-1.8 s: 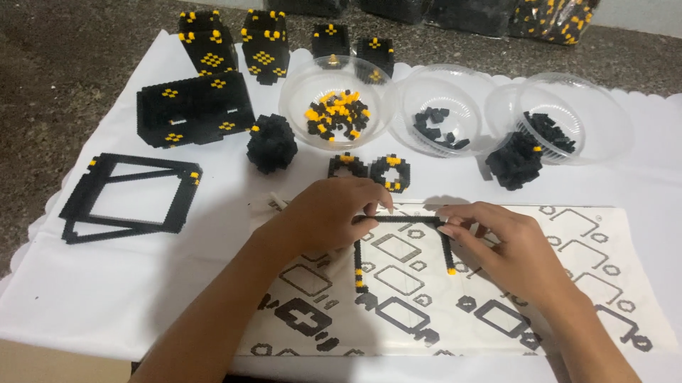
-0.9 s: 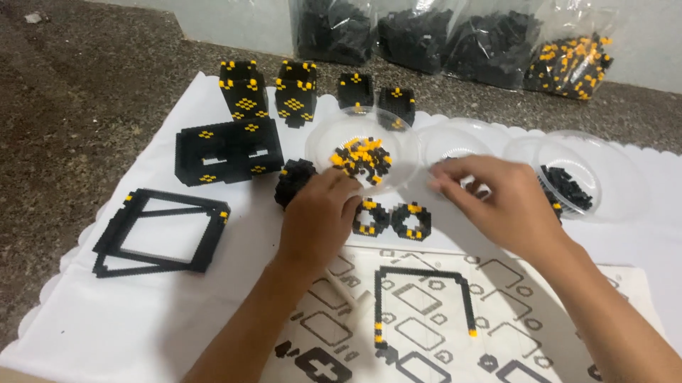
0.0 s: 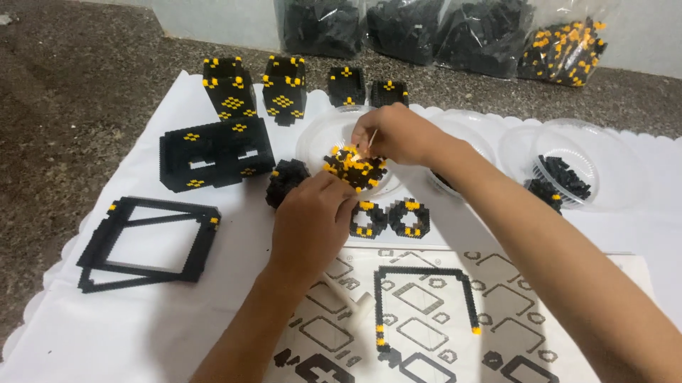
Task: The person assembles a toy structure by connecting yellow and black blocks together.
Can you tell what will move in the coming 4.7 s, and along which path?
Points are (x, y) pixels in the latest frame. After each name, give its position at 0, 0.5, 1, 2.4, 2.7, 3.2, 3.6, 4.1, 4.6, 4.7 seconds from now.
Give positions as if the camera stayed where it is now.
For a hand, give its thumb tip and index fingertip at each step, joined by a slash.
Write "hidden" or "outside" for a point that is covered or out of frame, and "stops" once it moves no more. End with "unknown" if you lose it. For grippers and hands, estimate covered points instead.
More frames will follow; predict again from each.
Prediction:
U-shaped black and yellow block frame: (421, 271) (421, 271) (421, 271) (409, 307) stops
tiny black block: hidden hidden (363, 145) (470, 325) (467, 322) stops
left hand: (357, 199)/(351, 192) (357, 198)/(354, 190) (359, 201)/(354, 194) (456, 312)/(491, 293) (455, 313)/(490, 289) (461, 309)/(481, 301) stops
right hand: (370, 153)/(356, 143) (365, 137)/(353, 133) (366, 141)/(359, 132) (466, 335)/(477, 304) (473, 333)/(474, 303) (469, 333)/(478, 318) stops

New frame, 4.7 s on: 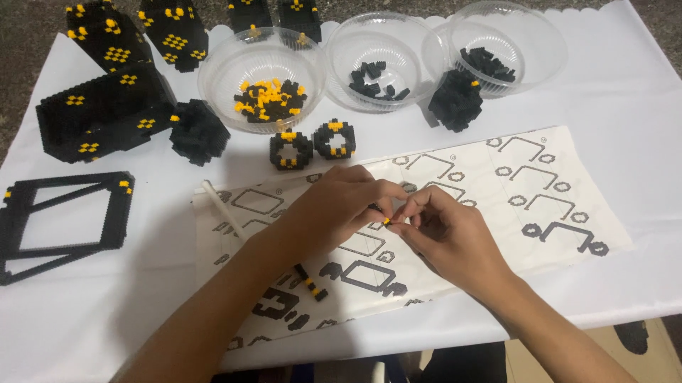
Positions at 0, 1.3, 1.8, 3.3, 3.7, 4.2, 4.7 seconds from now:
U-shaped black and yellow block frame: (339, 231) (337, 233) (337, 233) (331, 232) (328, 235) stops

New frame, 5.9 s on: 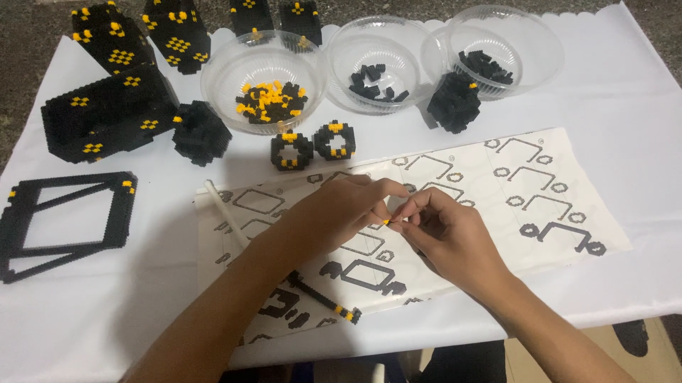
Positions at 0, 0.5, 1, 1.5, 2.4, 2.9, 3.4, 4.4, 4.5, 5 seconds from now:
U-shaped black and yellow block frame: (328, 239) (321, 221) (308, 210) (317, 211) (316, 211) (316, 209) (318, 209) (325, 209) stops
small white mallet: (230, 217) (230, 217) (230, 217) (230, 217) (243, 285) (387, 275) (383, 264) (383, 280) (389, 282) (394, 275)
tiny black block: (390, 224) (395, 240) (378, 238) (382, 241) (377, 247) (375, 248) (374, 250) hidden hidden (382, 252)
left hand: (380, 219)/(404, 200) (357, 178)/(357, 171) (291, 128)/(287, 109) (190, 237)/(235, 194) (197, 320)/(213, 265) (348, 327)/(342, 287) (322, 318)/(324, 270) (295, 340)/(312, 277) (295, 334)/(318, 279) (293, 328)/(317, 272)
right hand: (398, 232)/(401, 222) (396, 244)/(397, 234) (360, 221)/(352, 220) (377, 216)/(360, 217) (379, 226)/(357, 221) (384, 223)/(364, 229) (383, 231)/(378, 228) (385, 231)/(367, 225) stops

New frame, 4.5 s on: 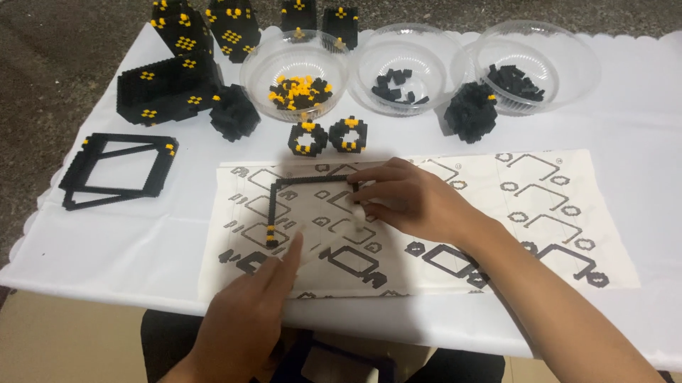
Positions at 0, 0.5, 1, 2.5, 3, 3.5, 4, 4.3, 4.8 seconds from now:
U-shaped black and yellow block frame: (314, 180) (317, 179) (317, 180) (321, 181) (333, 180) (353, 155) (359, 151) (366, 151) (384, 110)
small white mallet: (337, 234) (339, 227) (341, 232) (279, 195) (323, 171) stops
tiny black block: hidden (361, 228) hidden (362, 231) (366, 238) (393, 205) (400, 201) (414, 195) (430, 175)
left hand: (271, 284)/(298, 239) (271, 278)/(297, 232) (269, 284)/(302, 232) (249, 200)/(261, 165) (322, 185)/(329, 169) (337, 162)/(343, 148) (341, 170)/(348, 137) (314, 192)/(340, 148) (294, 166)/(324, 138)
right hand: (366, 210)/(352, 201) (370, 210)/(356, 200) (370, 211)/(355, 199) (464, 94)/(454, 112) (387, 164)/(384, 158) (403, 152)/(387, 153) (396, 143)/(381, 147) (401, 139)/(394, 153) (436, 113)/(422, 124)

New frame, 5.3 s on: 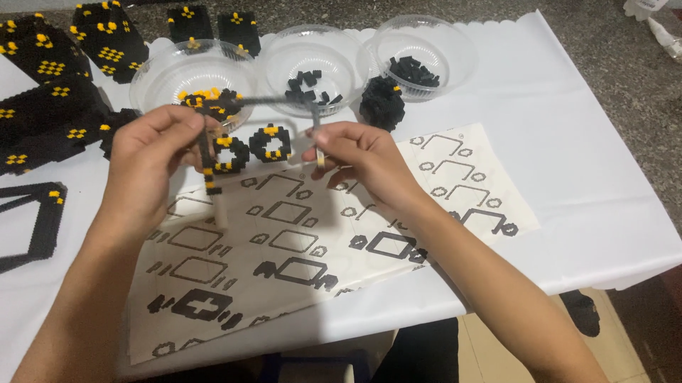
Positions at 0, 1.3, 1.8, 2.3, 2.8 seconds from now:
U-shaped black and yellow block frame: (261, 101) (279, 100) (278, 97) (276, 100) (283, 109)
tiny black block: (322, 170) (345, 160) (348, 158) (345, 161) (348, 170)
left hand: (200, 123)/(206, 128) (225, 130)/(235, 126) (218, 130)/(234, 127) (220, 130)/(232, 128) (230, 136)/(240, 134)
right hand: (317, 137)/(304, 140) (356, 141)/(347, 133) (353, 140)/(346, 135) (352, 141)/(346, 140) (355, 144)/(349, 143)

